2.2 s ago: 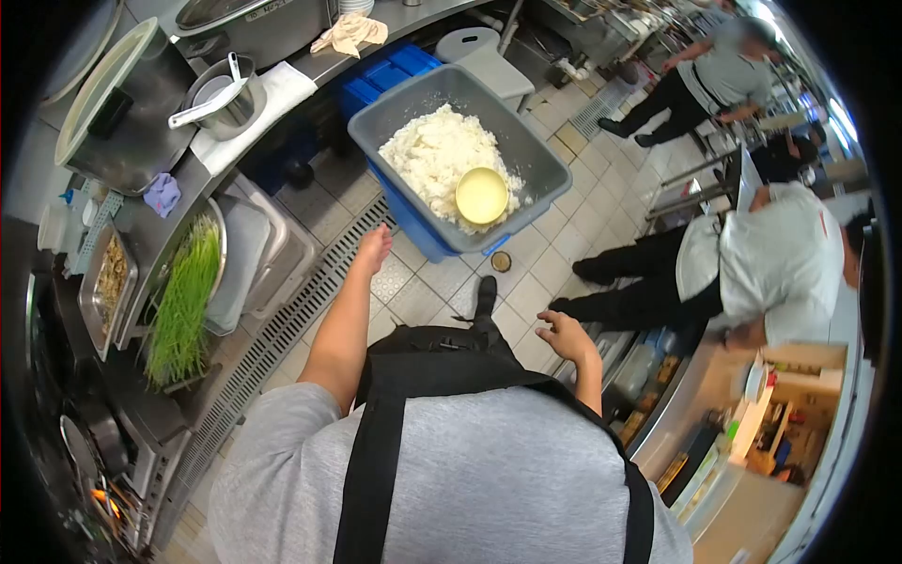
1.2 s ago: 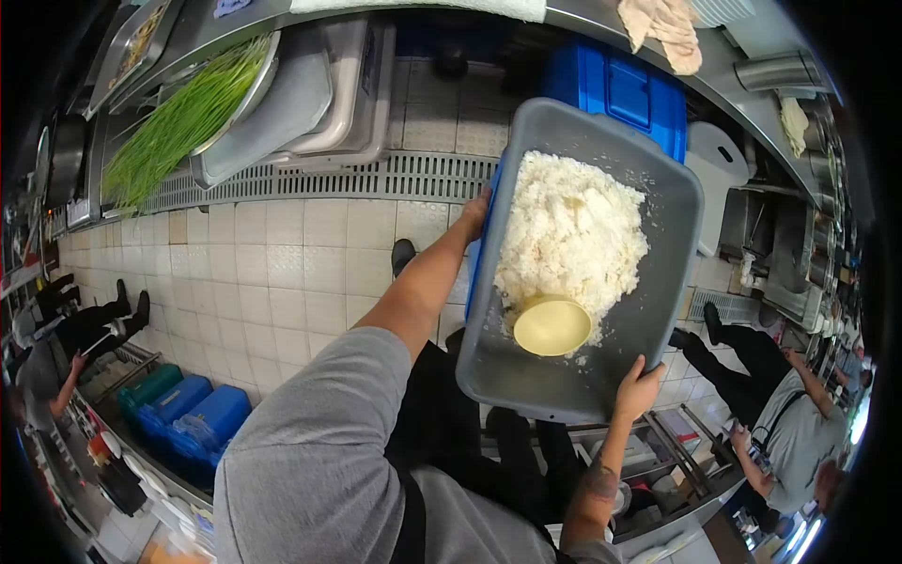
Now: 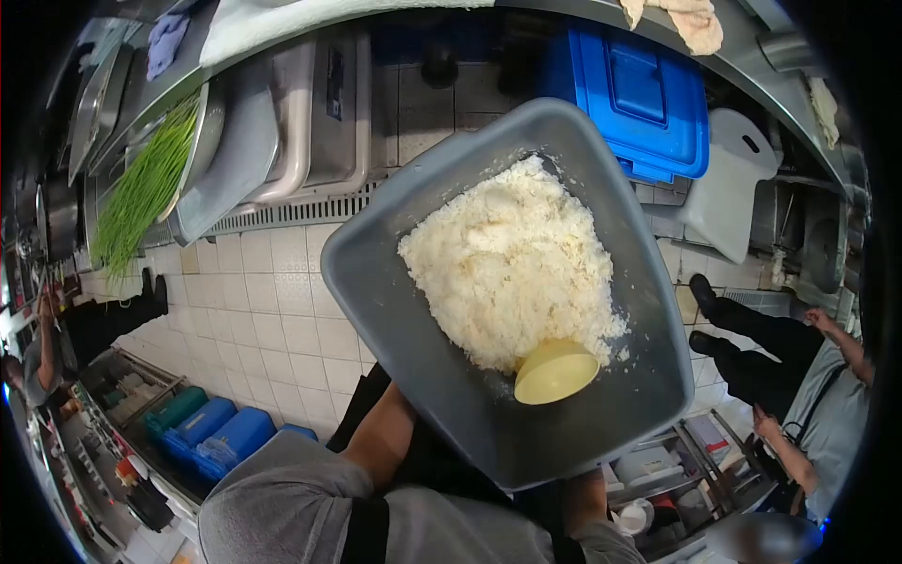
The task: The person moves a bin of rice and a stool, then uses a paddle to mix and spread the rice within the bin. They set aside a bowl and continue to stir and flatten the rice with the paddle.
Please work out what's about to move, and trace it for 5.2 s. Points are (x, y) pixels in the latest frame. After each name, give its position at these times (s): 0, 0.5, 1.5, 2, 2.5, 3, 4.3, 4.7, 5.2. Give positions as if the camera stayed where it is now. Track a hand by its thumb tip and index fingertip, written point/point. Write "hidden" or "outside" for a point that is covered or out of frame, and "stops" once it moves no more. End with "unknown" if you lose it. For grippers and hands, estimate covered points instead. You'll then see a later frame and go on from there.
gray plastic bin of rice: (510, 289) (505, 253) (494, 178) stops
light gray plastic stool: (729, 176) (729, 176) (729, 176) (742, 201) (718, 220) (651, 323) (378, 395) (302, 339) (287, 304)
yellow bowl: (555, 372) (524, 347) (497, 226) stops
left hand: (419, 274)/(418, 267) (376, 262)/(375, 253) (353, 364)/(337, 370) (456, 406)/(446, 397) (457, 424)/(444, 408) (378, 415)/(365, 399) (347, 328)/(341, 312) (255, 332)/(251, 324) (249, 343)/(249, 347)
right hand: (621, 373)/(609, 364) (556, 367)/(544, 359) (636, 259)/(619, 257) (708, 225)/(695, 221) (660, 252)/(650, 247) (581, 320)/(571, 309) (366, 408)/(367, 403) (355, 368)/(381, 374) (339, 378)/(347, 364)

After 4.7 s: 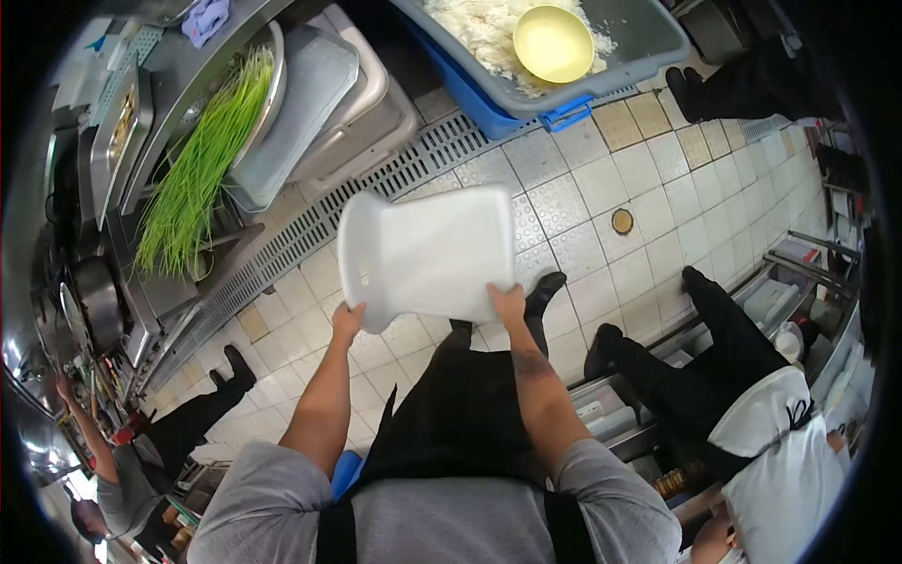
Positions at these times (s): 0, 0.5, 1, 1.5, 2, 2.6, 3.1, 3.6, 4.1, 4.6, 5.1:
gray plastic bin of rice: (536, 35) (536, 35) (534, 12) (522, 2) (522, 2) (522, 2) (522, 2) (508, 8) (514, 8) (507, 9) (504, 3)
light gray plastic stool: (427, 257) (386, 253) (409, 248) (415, 243) hidden hidden hidden hidden hidden hidden hidden
white slotted rice paddle: outside outside outside outside hidden hidden outside (521, 33) outside outside outside
left hand: (363, 304)/(355, 302) (358, 331)/(359, 340) (386, 313)/(359, 337) (398, 312)/(385, 327) (367, 177)/(349, 175) (344, 212)/(332, 215) (440, 75)/(433, 65) (490, 79)/(474, 80) (522, 75)/(513, 76) (509, 76)/(500, 77) (499, 84)/(489, 81)
right hand: (487, 285)/(513, 285) (496, 236)/(497, 219) (610, 85)/(607, 61) outside unknown

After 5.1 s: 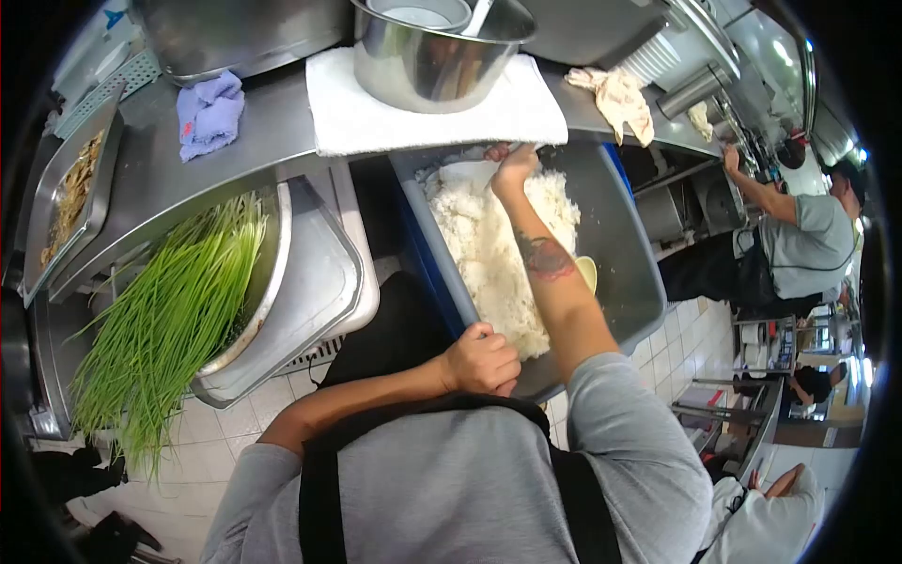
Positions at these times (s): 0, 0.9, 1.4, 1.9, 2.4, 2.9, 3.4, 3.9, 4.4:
white slotted rice paddle: (479, 169) (554, 159) (542, 251) (523, 177) (552, 265) (528, 300) (514, 282) (558, 234) (536, 283)
right hand: (538, 136)/(509, 144) (613, 144)/(587, 146) (579, 196)/(554, 216) (576, 152)/(549, 157) (572, 211)/(553, 239) (551, 242)/(531, 272) (550, 226)/(522, 250) (622, 186)/(582, 199) (545, 214)/(531, 244)

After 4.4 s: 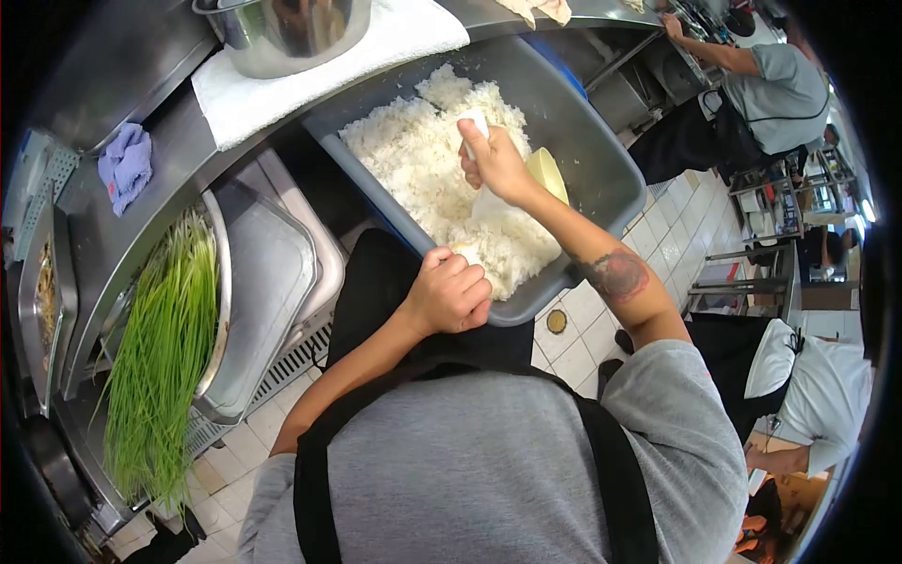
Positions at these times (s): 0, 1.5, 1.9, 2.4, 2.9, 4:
gray plastic bin of rice: (475, 176) (525, 167) (525, 167) (525, 167) (525, 167) (499, 173)
white slotted rice paddle: (486, 190) (523, 249) (524, 250) (521, 251) (523, 251) (572, 229)
yellow bowl: (545, 176) (569, 190) (546, 113) outside outside (463, 5)
left hand: (487, 299)/(475, 293) (545, 188)/(556, 175) (527, 59)/(544, 76) (561, 44)/(552, 35) (476, 26)/outside (373, 194)/(369, 198)
right hand: (465, 116)/(466, 152) (495, 288)/(505, 263) (497, 288)/(505, 266) (488, 298)/(497, 272) (493, 294)/(500, 271) (606, 242)/(612, 243)

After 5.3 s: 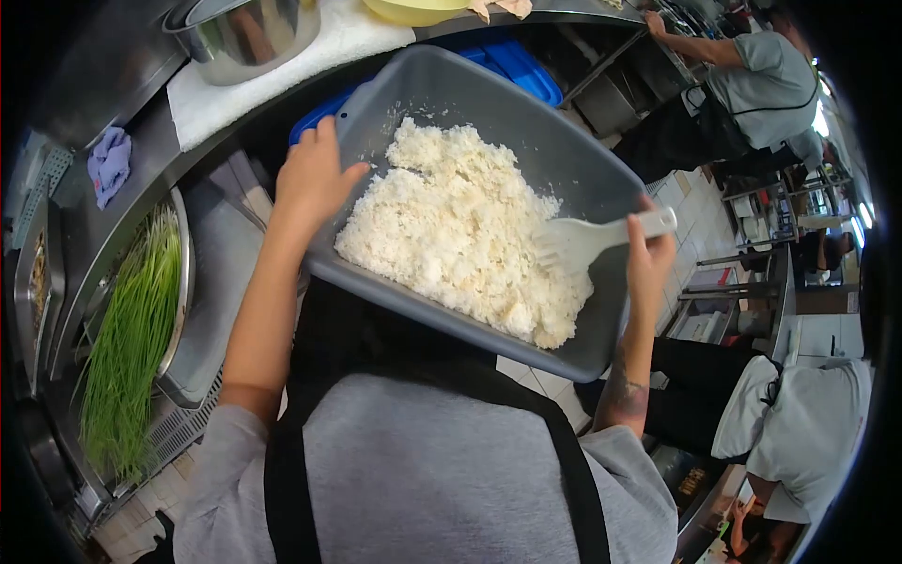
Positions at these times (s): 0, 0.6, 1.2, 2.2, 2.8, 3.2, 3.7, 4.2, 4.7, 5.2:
gray plastic bin of rice: (475, 214) (456, 206) (428, 228) (417, 220) (429, 221) (437, 221) (440, 222) (435, 224) (437, 225) (430, 221)
white slotted rice paddle: (599, 237) (496, 135) (422, 249) (497, 217) (497, 220) (498, 200) (494, 190) (500, 153) (478, 173) (472, 194)
left hand: (350, 151)/(326, 124) (330, 180)/(306, 161) (331, 195)/(309, 166) (337, 188)/(319, 158) (340, 186)/(322, 156) (341, 187)/(323, 155) (343, 187)/(325, 155) (344, 186)/(328, 153) stops
right hand: (638, 214)/(636, 207) (518, 95)/(508, 105) (464, 182)/(436, 207) (555, 170)/(531, 184) (551, 177)/(527, 191) (566, 162)/(540, 170) (547, 150)/(522, 160) (546, 125)/(530, 128) (552, 114)/(515, 126) (492, 123)/(481, 147)

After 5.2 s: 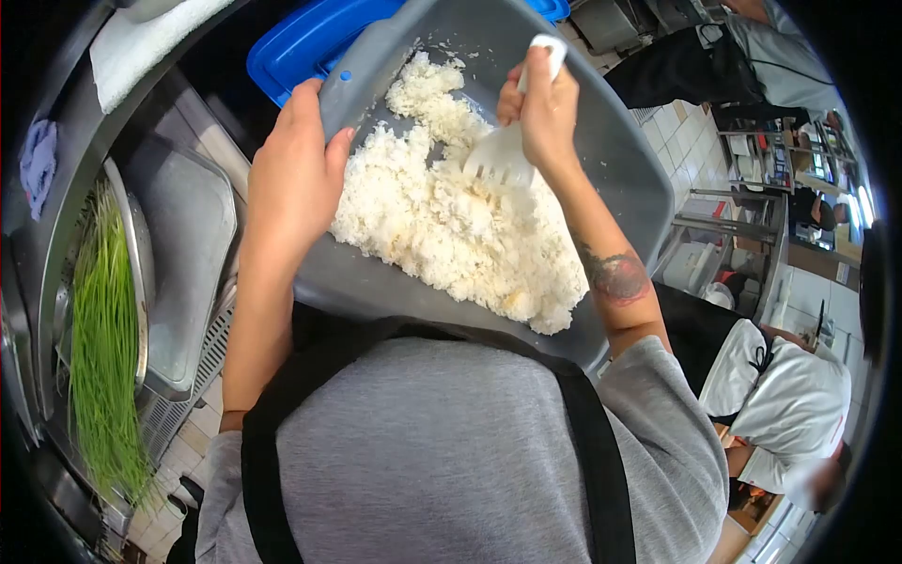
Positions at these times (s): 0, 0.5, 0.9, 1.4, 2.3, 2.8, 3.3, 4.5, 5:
gray plastic bin of rice: (472, 180) (477, 178) (473, 186) (490, 211) (484, 219) (483, 221) (475, 209) (461, 211) (456, 208)
white slotted rice paddle: (513, 134) (500, 143) (462, 182) (444, 158) (473, 222) (458, 222) (565, 212) (538, 176) (534, 165)
left hand: (343, 128)/(316, 89) (345, 129)/(316, 90) (344, 130)/(315, 91) (340, 121)/(384, 90) (436, 42)/(426, 22) (458, 26)/(452, 20) (446, 26)/(440, 22) (435, 27)/(428, 23) (436, 27)/(425, 24)
right hand: (549, 46)/(523, 73) (581, 85)/(533, 99) (544, 116)/(494, 135) (526, 92)/(463, 111) (521, 158)/(483, 184) (506, 162)/(473, 183) (660, 187)/(614, 182) (622, 134)/(585, 136) (617, 119)/(577, 123)

